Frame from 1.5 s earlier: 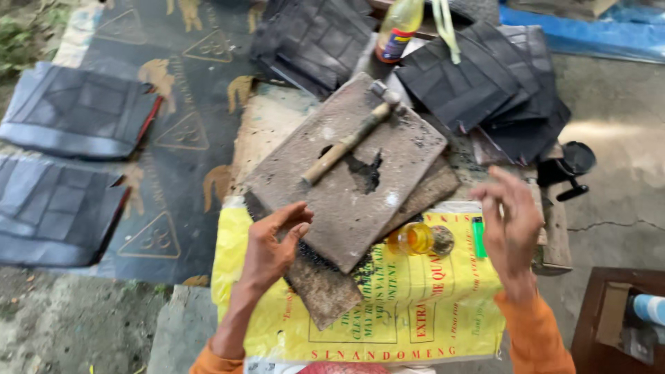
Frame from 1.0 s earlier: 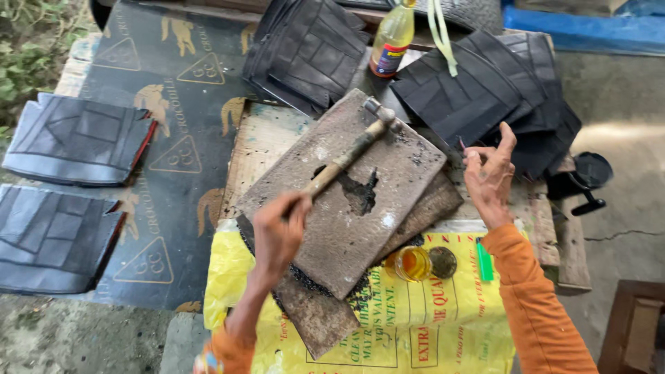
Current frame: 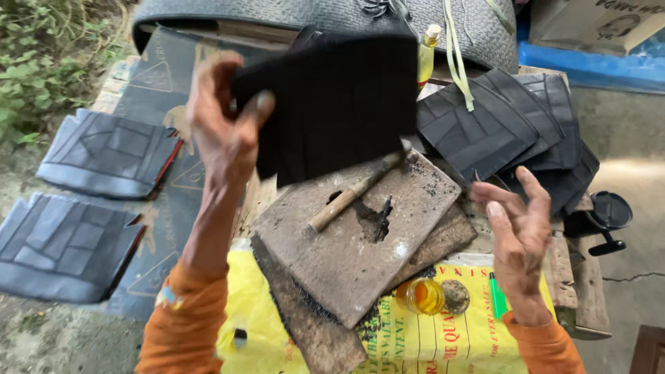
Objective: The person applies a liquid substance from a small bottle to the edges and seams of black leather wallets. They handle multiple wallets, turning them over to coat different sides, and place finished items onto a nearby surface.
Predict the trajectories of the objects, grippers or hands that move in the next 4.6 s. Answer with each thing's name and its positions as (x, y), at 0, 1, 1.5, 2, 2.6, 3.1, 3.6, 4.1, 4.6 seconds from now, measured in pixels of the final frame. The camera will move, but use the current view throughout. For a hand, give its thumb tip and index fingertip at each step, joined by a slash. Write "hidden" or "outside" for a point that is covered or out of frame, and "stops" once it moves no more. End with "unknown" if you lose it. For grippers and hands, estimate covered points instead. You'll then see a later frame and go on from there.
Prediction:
black leather zippered wallet: (327, 107) (261, 275) (339, 333) (275, 315) (293, 316) (303, 314) (305, 323) (311, 327) (312, 323)
left hand: (273, 100)/(247, 73) (273, 331)/(252, 301) outside/(322, 334) (288, 356)/(268, 319) (304, 361)/(290, 321) (314, 359)/(308, 324) (325, 373)/(315, 333) outside/(313, 331) (328, 371)/(312, 326)
right hand: (492, 204)/(510, 169) outside/(463, 364) (405, 365)/(441, 309) (441, 336)/(412, 313) (449, 334)/(419, 318) (437, 339)/(423, 335) (386, 350)/(420, 317) (372, 349)/(381, 322) (372, 344)/(371, 333)

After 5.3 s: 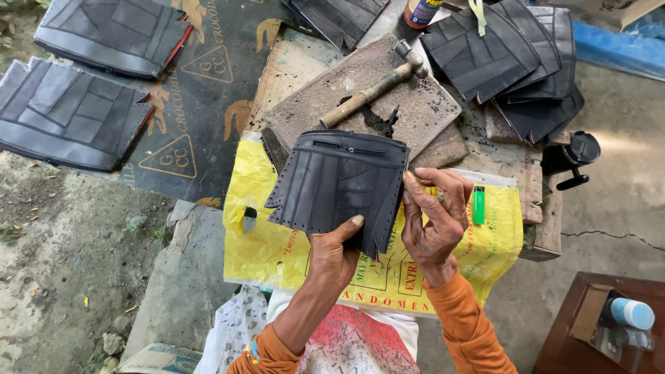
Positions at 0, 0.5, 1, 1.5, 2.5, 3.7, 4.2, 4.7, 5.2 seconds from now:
black leather zippered wallet: (341, 190) (341, 188) (339, 188) (344, 186) (343, 176) (341, 176) (347, 176) stops
left hand: (360, 220)/(344, 192) (360, 218)/(343, 190) (357, 219)/(341, 192) (360, 217)/(346, 191) (361, 205)/(345, 181) (358, 206)/(343, 185) (364, 204)/(348, 184) stops
right hand: (404, 185)/(405, 172) (423, 200)/(407, 200) (448, 206)/(431, 203) (445, 205)/(437, 204) (416, 213)/(401, 196) (452, 207)/(434, 206) (417, 218)/(408, 199) (420, 224)/(398, 222) (433, 212)/(415, 184)

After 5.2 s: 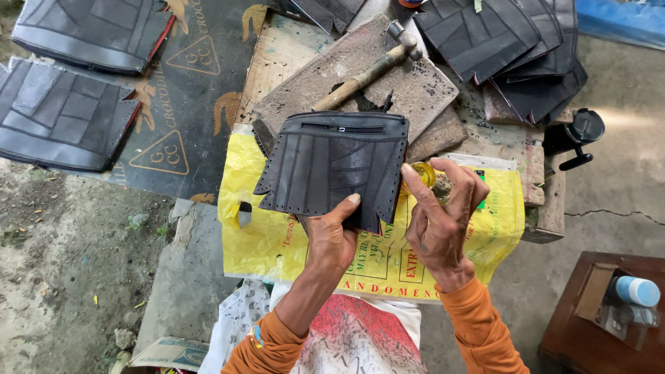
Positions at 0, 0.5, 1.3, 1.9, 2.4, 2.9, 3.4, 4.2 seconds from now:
right hand: (425, 198)/(404, 170) (428, 194)/(409, 159) (448, 171)/(423, 137) (447, 175)/(419, 146) (448, 166)/(421, 140) (456, 181)/(431, 180) (442, 177)/(433, 166) (408, 213)/(405, 165)

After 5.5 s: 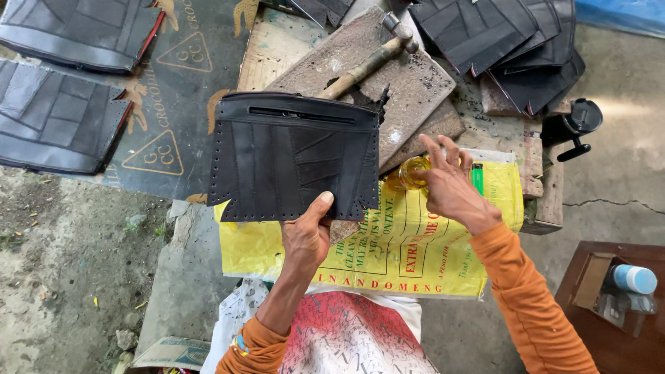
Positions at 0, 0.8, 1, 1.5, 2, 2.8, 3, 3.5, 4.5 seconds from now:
black leather zippered wallet: (296, 158) (316, 166) (320, 170) (319, 170) (320, 170) (318, 165) (318, 165) (314, 160) (312, 159)
left hand: (327, 198)/(305, 172) (342, 212)/(327, 189) (345, 217)/(331, 191) (346, 217)/(331, 190) (347, 217)/(334, 191) (346, 213)/(338, 195) (347, 211)/(339, 193) (344, 202)/(329, 178) (345, 200)/(331, 180)
right hand: (436, 189)/(412, 176) (435, 177)/(427, 157) (441, 169)/(428, 149) (436, 174)/(419, 153) (436, 171)/(420, 148) (432, 185)/(408, 178) (434, 187)/(408, 178) (433, 201)/(410, 193) (422, 214)/(399, 207)

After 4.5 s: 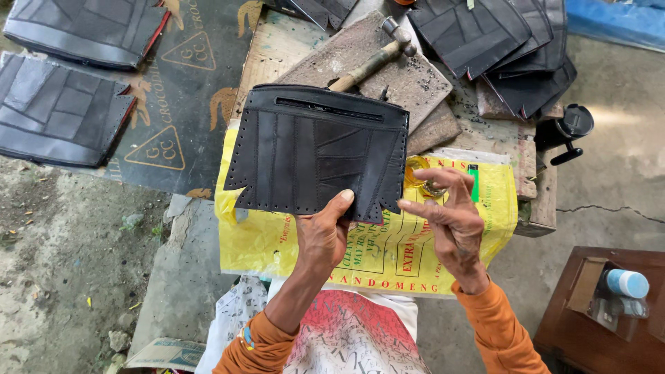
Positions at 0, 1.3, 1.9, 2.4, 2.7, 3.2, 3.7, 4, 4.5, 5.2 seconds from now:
black leather zippered wallet: (319, 154) (308, 162) (298, 162) (359, 220) (361, 222) (363, 231) (355, 231) stops
left hand: (349, 195)/(337, 175) (341, 199)/(326, 176) (346, 197)/(324, 174) (290, 213)/(319, 216) (343, 234)/(340, 223) (343, 217)/(344, 204) (335, 223)/(328, 222) (330, 216)/(331, 202) (336, 212)/(335, 201) (336, 210)/(333, 200)
right hand: (426, 209)/(404, 201) (429, 211)/(389, 215) (379, 213)/(403, 172) (420, 192)/(459, 149) (409, 193)/(459, 158) (453, 180)/(463, 151) (441, 188)/(418, 175) (452, 188)/(430, 180) (448, 181)/(428, 183) (416, 186)/(398, 166)

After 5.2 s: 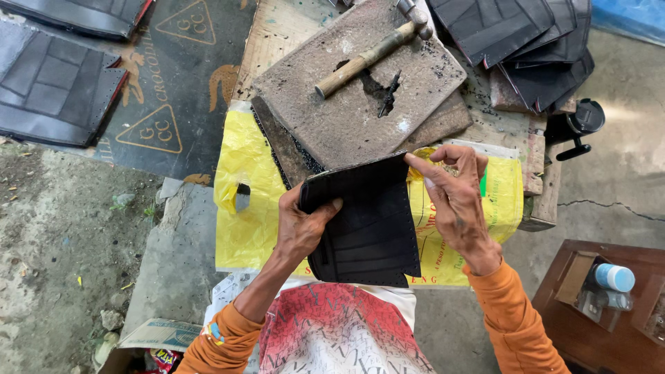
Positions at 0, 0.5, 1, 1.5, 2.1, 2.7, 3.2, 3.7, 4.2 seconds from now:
right hand: (428, 181)/(410, 159) (432, 184)/(408, 166) (431, 192)/(422, 155) (422, 192)/(410, 155) (422, 199)/(400, 159) (437, 181)/(411, 150) (444, 177)/(407, 167) (421, 196)/(412, 148) (423, 207)/(401, 156)

